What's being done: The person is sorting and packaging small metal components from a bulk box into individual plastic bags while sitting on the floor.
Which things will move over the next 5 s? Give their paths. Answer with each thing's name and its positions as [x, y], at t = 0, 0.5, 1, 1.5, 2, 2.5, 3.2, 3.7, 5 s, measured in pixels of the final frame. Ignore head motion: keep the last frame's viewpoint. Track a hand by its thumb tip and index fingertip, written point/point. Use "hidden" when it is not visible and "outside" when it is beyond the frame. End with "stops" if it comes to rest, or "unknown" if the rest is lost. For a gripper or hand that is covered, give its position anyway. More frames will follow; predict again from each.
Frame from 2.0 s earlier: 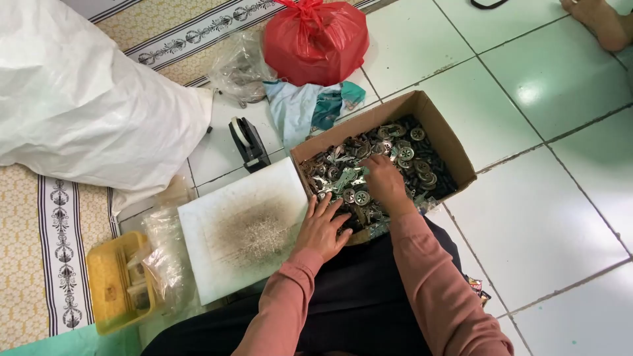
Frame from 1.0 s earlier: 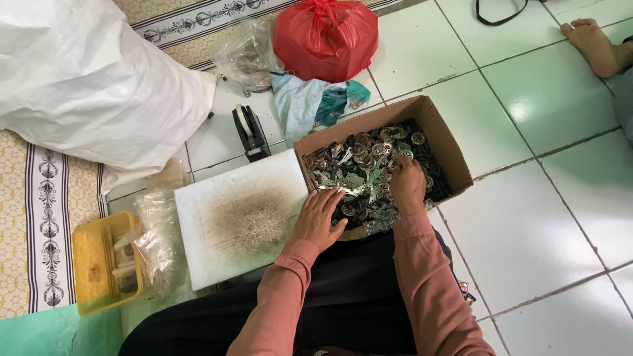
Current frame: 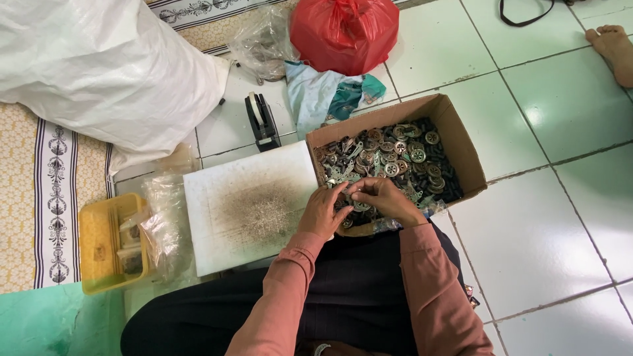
flat silver metal plate: hidden hidden hidden [342, 191] [339, 192] [317, 195] [251, 200] stops
left hand: [350, 203]/[346, 178] [345, 201]/[348, 193] [342, 200]/[347, 189] [339, 199]/[343, 183] [337, 196]/[341, 178] [320, 203]/[315, 184] [256, 206]/[243, 197] [252, 205]/[240, 194] [340, 193]/[340, 176]
right hand: [350, 194]/[346, 191] [366, 183]/[364, 170] [363, 207]/[359, 199] [346, 190]/[345, 187] [344, 196]/[345, 191] [319, 201]/[321, 193] [258, 197]/[259, 192] [261, 194]/[259, 187] [363, 202]/[366, 194]

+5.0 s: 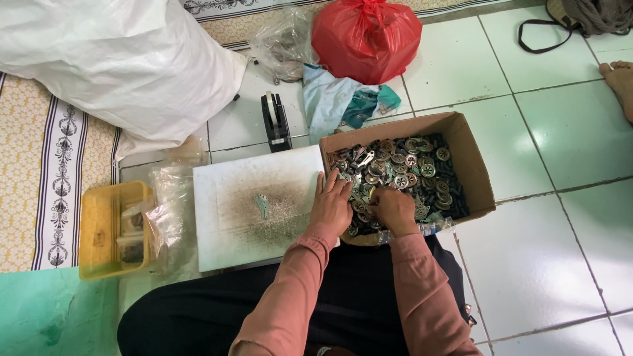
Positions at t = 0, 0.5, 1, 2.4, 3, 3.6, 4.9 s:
flat silver metal plate: hidden hidden hidden hidden hidden [383, 178] [267, 199]
left hand: [350, 201]/[351, 184] [348, 201]/[351, 181] [351, 197]/[351, 177] [356, 196]/[355, 196] [351, 192]/[350, 190] [350, 193]/[350, 188] [258, 207]/[251, 199]
right hand: [369, 211]/[373, 204] [351, 199]/[350, 186] [364, 196]/[364, 193] [377, 195]/[383, 192] [372, 202]/[374, 199] [385, 178]/[379, 180] [265, 216]/[265, 214]

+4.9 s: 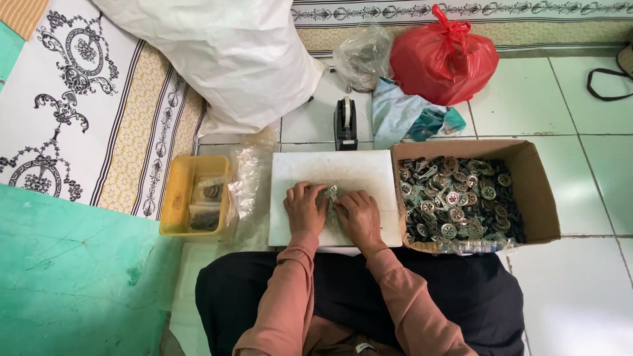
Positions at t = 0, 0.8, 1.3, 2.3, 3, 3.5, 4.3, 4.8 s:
flat silver metal plate: hidden hidden hidden hidden hidden [442, 186] [429, 188] [340, 189]
flat silver metal plate: hidden hidden hidden hidden hidden hidden [459, 193] [372, 199]
left hand: [328, 197]/[324, 189] [332, 197]/[330, 191] [358, 194]/[356, 178] [418, 209]/[419, 205] [424, 208]/[435, 195] [439, 188]/[439, 181] [430, 195]/[429, 183] [344, 196]/[342, 184]
right hand: [336, 206]/[337, 204] [334, 210]/[339, 201] [424, 198]/[424, 187] [436, 206]/[436, 197] [435, 207]/[434, 203] [440, 196]/[439, 192] [460, 188]/[461, 185] [370, 204]/[373, 200]

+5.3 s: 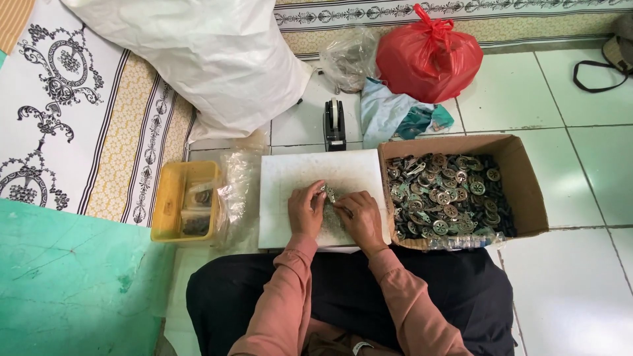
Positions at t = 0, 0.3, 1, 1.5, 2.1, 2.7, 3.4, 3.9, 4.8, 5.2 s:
flat silver metal plate: [321, 190] [315, 190] [334, 191] [327, 196] hidden hidden hidden hidden hidden hidden
left hand: [324, 193]/[323, 181] [314, 190]/[315, 183] [328, 201]/[336, 201] [329, 199]/[326, 191] [347, 198]/[346, 187] [422, 224]/[421, 207] [423, 221]/[423, 214] [419, 212]/[420, 206] [412, 213]/[410, 211] [428, 194]/[422, 198]
right hand: [334, 208]/[335, 205] [333, 207]/[334, 205] [341, 192]/[338, 198] [336, 192]/[339, 196] [402, 185]/[404, 181] [434, 211]/[435, 203] [445, 194]/[443, 194] [452, 190]/[448, 188] [443, 204]/[442, 200] [443, 194]/[443, 190]

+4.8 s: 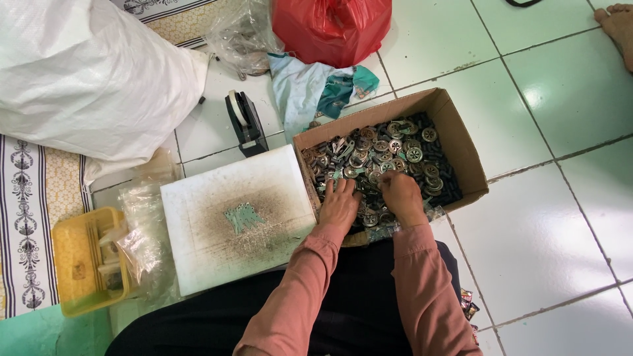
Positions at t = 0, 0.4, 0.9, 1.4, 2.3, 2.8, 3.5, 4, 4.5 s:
flat silver metal plate: hidden [359, 178] [363, 186] [223, 215] [227, 219] hidden hidden hidden hidden
flat silver metal plate: hidden [377, 175] [374, 178] [315, 197] [231, 212] hidden hidden hidden hidden
left hand: [354, 201]/[353, 199] [361, 182]/[357, 186] [366, 187]/[367, 184] [225, 221]/[208, 210] [228, 219]/[225, 215] [254, 215]/[251, 201] [333, 197]/[331, 187] [337, 193]/[336, 187] [341, 187]/[340, 173]
right hand: [384, 184]/[383, 179] [379, 175]/[380, 170] [374, 170]/[377, 168] [307, 196]/[302, 193] [237, 224]/[235, 225] [366, 174]/[360, 165] [377, 182]/[379, 174] [351, 189]/[354, 177] [353, 190]/[355, 180]

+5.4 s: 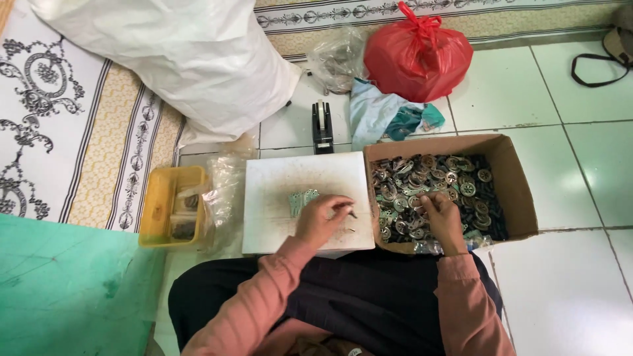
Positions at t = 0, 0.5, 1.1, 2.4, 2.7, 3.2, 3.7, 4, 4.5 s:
flat silver metal plate: [351, 213] [266, 193] [270, 205] hidden hidden hidden hidden hidden hidden
flat silver metal plate: [418, 201] [322, 197] [282, 199] hidden hidden hidden hidden hidden hidden
left hand: [351, 210]/[352, 203] [263, 200]/[260, 193] [273, 201]/[271, 200] [326, 214]/[326, 194] [408, 222]/[415, 200] [400, 232]/[407, 205] [402, 233]/[409, 216] [403, 228]/[399, 217] [399, 227]/[390, 224]
right hand: [424, 197]/[418, 197] [317, 206]/[323, 189] [283, 211]/[282, 207] [419, 195]/[420, 185] [444, 197]/[450, 184] [417, 204]/[408, 200] [414, 208]/[420, 192] [402, 222]/[406, 203] [438, 190]/[439, 187]

